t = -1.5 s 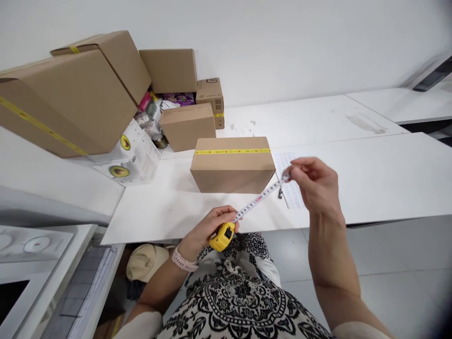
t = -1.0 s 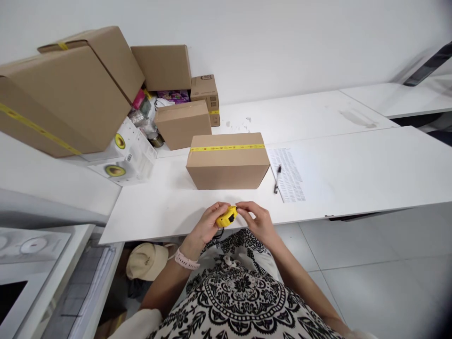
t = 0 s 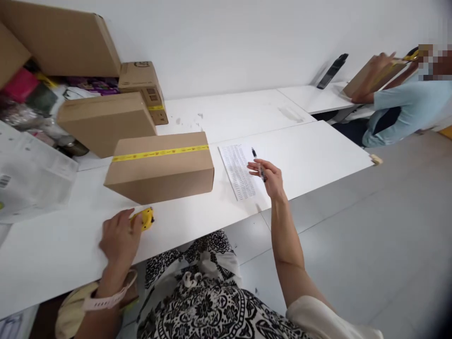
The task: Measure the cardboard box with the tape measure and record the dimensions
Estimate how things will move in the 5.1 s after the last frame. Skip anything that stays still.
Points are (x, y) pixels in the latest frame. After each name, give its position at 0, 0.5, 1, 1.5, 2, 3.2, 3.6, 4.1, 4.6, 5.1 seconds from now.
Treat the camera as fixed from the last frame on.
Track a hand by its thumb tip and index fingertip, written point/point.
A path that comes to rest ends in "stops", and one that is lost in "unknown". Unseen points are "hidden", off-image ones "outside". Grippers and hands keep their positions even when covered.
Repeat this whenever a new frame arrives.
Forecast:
black and clear pen: (258, 165) (266, 161) (269, 195) (331, 244) (216, 161) (160, 134) (159, 124) (158, 129) (157, 129) (155, 128)
printed sheet of paper: (246, 169) (244, 171) (241, 189) (278, 198) (179, 146) (168, 152) stops
left hand: (138, 215)/(137, 212) (272, 210)/(265, 189) (237, 223)/(232, 201) (243, 216)/(237, 199) unknown
right hand: (259, 167)/(254, 162) (272, 155)/(254, 158) (257, 200)/(261, 195) (296, 224)/(308, 236) (208, 154)/(222, 158) (153, 141)/(167, 142) (167, 146)/(175, 147) (167, 148)/(175, 149) stops

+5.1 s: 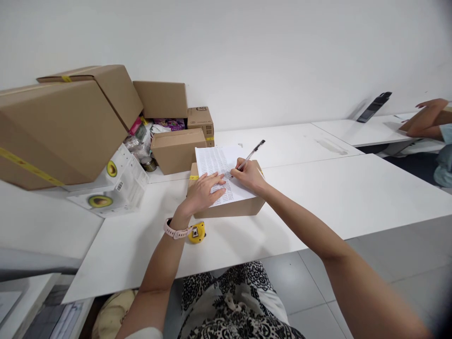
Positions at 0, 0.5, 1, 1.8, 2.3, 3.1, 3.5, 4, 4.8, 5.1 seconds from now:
black and clear pen: (249, 157) (251, 157) (250, 156) (251, 157) (251, 157) (252, 156) (254, 155) (252, 155) (253, 155) (303, 186)
right hand: (233, 172)/(240, 173) (234, 171)/(240, 172) (235, 171)/(240, 172) (235, 171)/(241, 171) (236, 170)/(241, 171) (236, 170)/(242, 170) (237, 170)/(243, 170) (237, 170)/(242, 170) (237, 169)/(242, 170) (275, 156)/(272, 158)

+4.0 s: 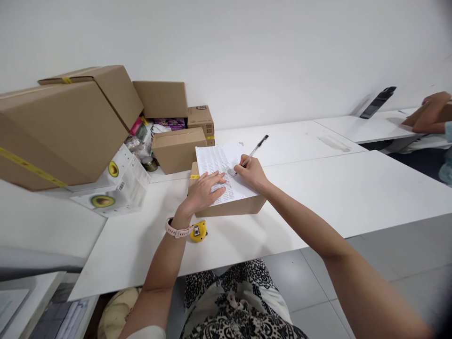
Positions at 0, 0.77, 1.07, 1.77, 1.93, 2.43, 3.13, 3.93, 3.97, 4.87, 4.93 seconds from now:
yellow tape measure: (198, 231) (198, 231) (198, 231) (198, 231) (198, 231) (198, 231) (199, 232) (232, 257) (231, 257) (193, 242) (186, 237)
black and clear pen: (251, 153) (253, 154) (295, 176) (273, 214) (271, 224) stops
printed sheet of paper: (227, 173) (227, 173) (232, 174) (239, 178) (246, 174) (328, 190) (290, 214) (309, 235) stops
left hand: (224, 188)/(226, 184) (224, 188)/(227, 184) (224, 188)/(226, 184) (214, 194)/(226, 186) (210, 195)/(224, 183) (211, 236)/(214, 218) (205, 238)/(195, 218) (234, 257)/(233, 245) (237, 260)/(235, 246) (198, 252)/(200, 235) (194, 245)/(195, 231)
right hand: (237, 168)/(243, 169) (237, 168)/(243, 168) (276, 155)/(273, 156) (281, 208)/(274, 200) (288, 195)/(278, 194) (333, 211)/(334, 209) (306, 211)/(310, 206) (249, 248)/(241, 245) (244, 253)/(238, 249) (281, 229)/(285, 232) (282, 221)/(286, 226)

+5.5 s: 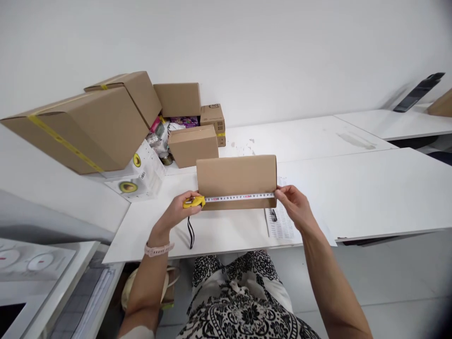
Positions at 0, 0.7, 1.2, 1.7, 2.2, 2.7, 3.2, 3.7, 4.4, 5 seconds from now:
yellow tape measure: (195, 202) (186, 185) (183, 182) (177, 185) (179, 187) (186, 185) (186, 186) (187, 187) (187, 186) (247, 275)
left hand: (201, 206)/(202, 198) (192, 178)/(195, 184) (189, 178)/(191, 183) (186, 182)/(187, 188) (193, 182)/(195, 185) (199, 182)/(197, 185) (199, 187)/(197, 186) (199, 188)/(198, 186) (199, 186)/(197, 183) (253, 242)/(260, 248)
right hand: (275, 190)/(279, 195) (267, 155)/(270, 160) (261, 163)/(266, 167) (259, 165)/(266, 170) (259, 165)/(267, 170) (259, 166)/(267, 171) (259, 166)/(268, 171) (259, 166)/(267, 171) (260, 163)/(270, 169) (236, 154)/(242, 152)

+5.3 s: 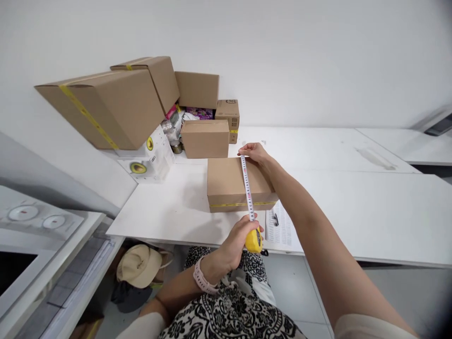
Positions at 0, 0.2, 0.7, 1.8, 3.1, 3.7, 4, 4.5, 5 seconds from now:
yellow tape measure: (253, 240) (256, 244) (262, 244) (246, 222) (197, 209) (199, 220) (232, 229) (237, 219) (244, 206)
left hand: (260, 223)/(259, 223) (264, 228)/(260, 226) (271, 231)/(262, 217) (254, 217)/(249, 203) (196, 195)/(196, 197) (205, 203)/(204, 204) (241, 213)/(236, 217) (243, 202)/(239, 206) (250, 188)/(251, 196)
right hand: (242, 152)/(245, 152) (237, 157)/(242, 158) (244, 158)/(245, 158) (248, 146)/(249, 148) (276, 203)/(284, 194) (281, 169)/(283, 162) (259, 152)/(256, 135) (246, 153)/(241, 154) (250, 154)/(246, 153)

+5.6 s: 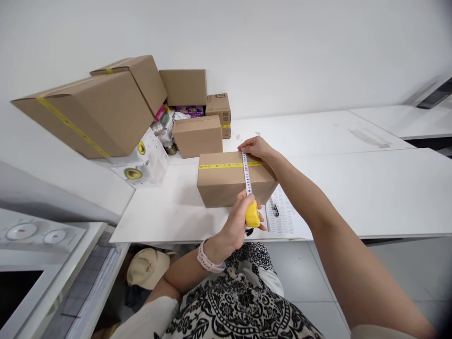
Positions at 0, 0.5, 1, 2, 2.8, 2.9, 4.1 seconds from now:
yellow tape measure: (251, 215) (257, 220) (254, 223) (257, 223) (261, 223) (261, 223) (236, 225)
left hand: (255, 195)/(255, 192) (262, 200)/(258, 188) (259, 202)/(253, 190) (262, 202)/(256, 189) (266, 202)/(258, 189) (266, 202)/(259, 189) (246, 233)/(236, 204)
right hand: (241, 151)/(238, 150) (243, 151)/(244, 149) (243, 151)/(245, 149) (242, 152)/(242, 152) (242, 154)/(242, 152) (242, 153)/(242, 153) (294, 192)/(289, 186)

